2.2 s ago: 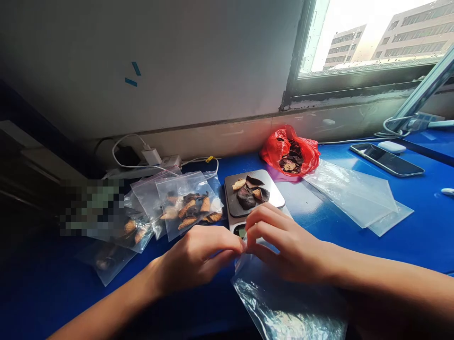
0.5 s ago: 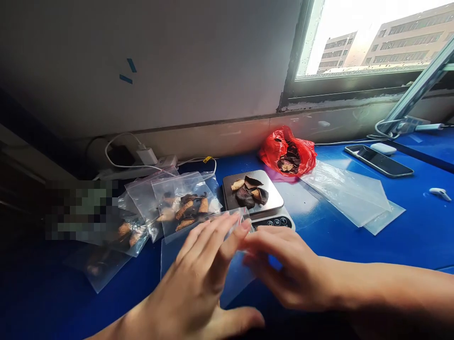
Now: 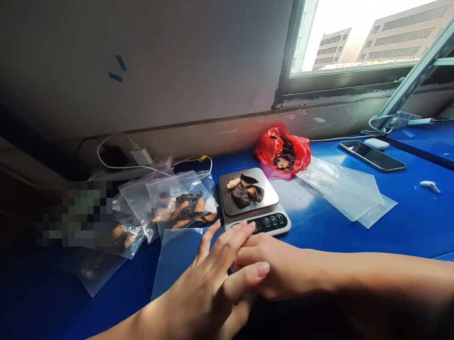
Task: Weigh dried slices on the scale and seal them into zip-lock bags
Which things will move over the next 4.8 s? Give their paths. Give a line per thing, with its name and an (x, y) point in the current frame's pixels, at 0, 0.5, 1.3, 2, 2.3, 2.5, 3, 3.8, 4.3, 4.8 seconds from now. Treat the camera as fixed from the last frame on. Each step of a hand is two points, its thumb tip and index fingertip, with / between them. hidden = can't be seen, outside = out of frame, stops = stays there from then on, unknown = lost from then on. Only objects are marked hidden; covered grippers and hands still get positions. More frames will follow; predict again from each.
clear zip-lock bag: (186, 260) (204, 254) (199, 247) (205, 246) (205, 245) (202, 245) (198, 246) (185, 253) (221, 243) (229, 232)
dark dried slice: (240, 197) (240, 197) (234, 238) hidden hidden hidden hidden hidden hidden hidden
brown dried slice: (256, 194) (256, 194) (256, 194) (245, 201) (232, 238) (217, 243) hidden hidden hidden hidden
pale and dark dried slices: (242, 180) (242, 180) (242, 180) (242, 180) (242, 180) (242, 180) (235, 183) (200, 234) (225, 245) (233, 257)
left hand: (234, 285)/(265, 268) (227, 272)/(244, 227) (232, 258)/(229, 206) (227, 258)/(223, 206) (229, 257)/(222, 204) (230, 255)/(222, 204) (226, 240)/(211, 195) (225, 237)/(193, 197) (218, 224)/(198, 188) (207, 206)/(204, 206)
right hand: (243, 283)/(225, 289) (250, 233)/(253, 236) (248, 244)/(249, 248) (254, 199)/(247, 198) (245, 233)/(231, 228) (252, 209)/(239, 199) (234, 188)/(236, 189) (200, 231)/(201, 224) (245, 213)/(253, 225) (251, 188)/(253, 182)

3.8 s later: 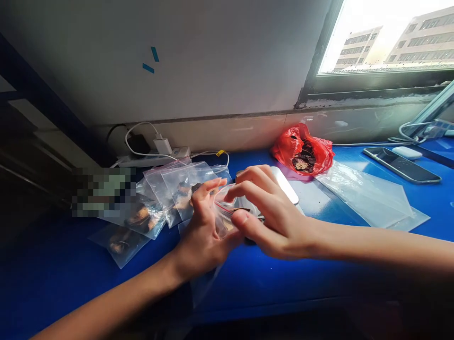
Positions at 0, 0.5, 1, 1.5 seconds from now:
clear zip-lock bag: (211, 236) (244, 232) (252, 223) (257, 270)
pale and dark dried slices: (231, 219) (248, 235) (255, 246) (255, 281)
left hand: (248, 227)/(221, 184) (241, 213)/(222, 177) (232, 195)/(227, 195) (236, 208)/(237, 214)
right hand: (232, 216)/(229, 210) (270, 205)/(277, 219) (278, 182)/(279, 176) (262, 208)/(261, 196)

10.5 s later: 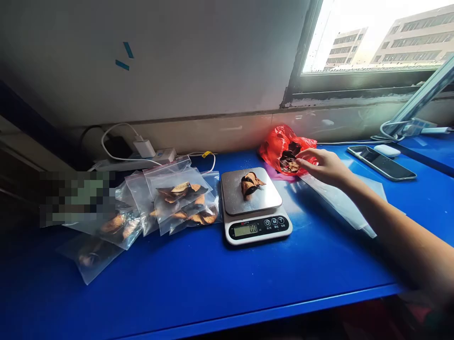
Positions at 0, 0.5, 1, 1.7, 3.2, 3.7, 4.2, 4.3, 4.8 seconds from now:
small dark triangular dried slice: hidden hidden hidden hidden (296, 160) (264, 195) stops

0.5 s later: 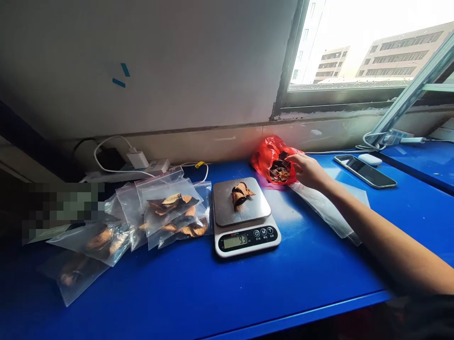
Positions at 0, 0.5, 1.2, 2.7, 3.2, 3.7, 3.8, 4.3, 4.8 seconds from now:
clear zip-lock bag: hidden hidden hidden hidden (333, 208) (333, 208) (333, 208) (333, 209) (281, 321)
small dark triangular dried slice: hidden hidden hidden (285, 171) (253, 207) stops
right hand: (294, 169)/(284, 165) (286, 177)/(283, 175) (283, 171)/(280, 171) (286, 174)/(283, 173) (289, 175)/(287, 172) unknown

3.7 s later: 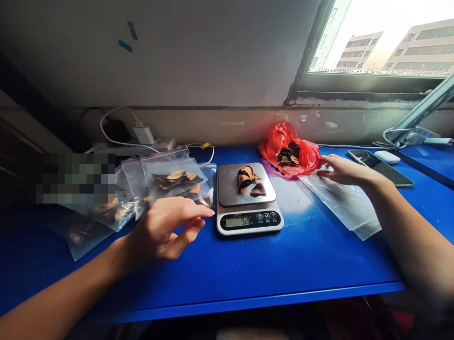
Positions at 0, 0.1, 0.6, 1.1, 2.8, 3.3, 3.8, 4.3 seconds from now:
clear zip-lock bag: (342, 198) (342, 198) (342, 199) (277, 298) (250, 212) (232, 239) (194, 230) (195, 238)
left hand: (197, 219)/(214, 218) (199, 221)/(215, 222) (202, 232)/(216, 232) (231, 267)/(244, 272) (124, 222)/(179, 179) (232, 248)/(238, 212) (224, 247)/(228, 210) (229, 255)/(248, 227)

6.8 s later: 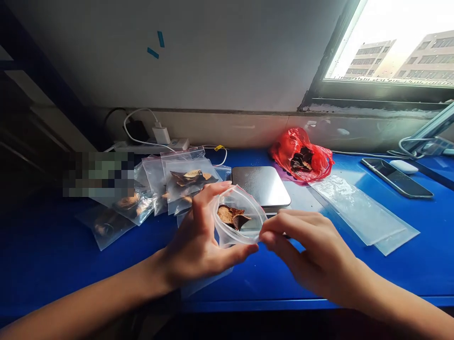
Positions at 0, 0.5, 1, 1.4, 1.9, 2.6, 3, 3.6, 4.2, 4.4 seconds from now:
clear zip-lock bag: (220, 236) (258, 235) (250, 241) (262, 294) (254, 291) (234, 225) (166, 174) (164, 177) (173, 170) (175, 174)
curled orange-brown dried slices: (231, 217) (253, 226) (246, 232) (266, 278) (257, 276) (233, 226) (167, 180) (163, 183) hidden hidden
left hand: (252, 249)/(227, 187) (232, 199)/(239, 187) (229, 192)/(227, 198) (252, 231)/(253, 236) (245, 219)/(247, 227) (213, 178)/(212, 182) (148, 131)/(143, 131) (156, 149)/(130, 130) (184, 168)/(168, 138) (190, 171)/(178, 143)
right hand: (262, 244)/(260, 250) (292, 209)/(301, 217) (280, 191)/(278, 186) (259, 232)/(256, 237) (259, 224)/(256, 230) (283, 197)/(282, 201) (317, 158)/(311, 160) (293, 152)/(295, 153) unknown

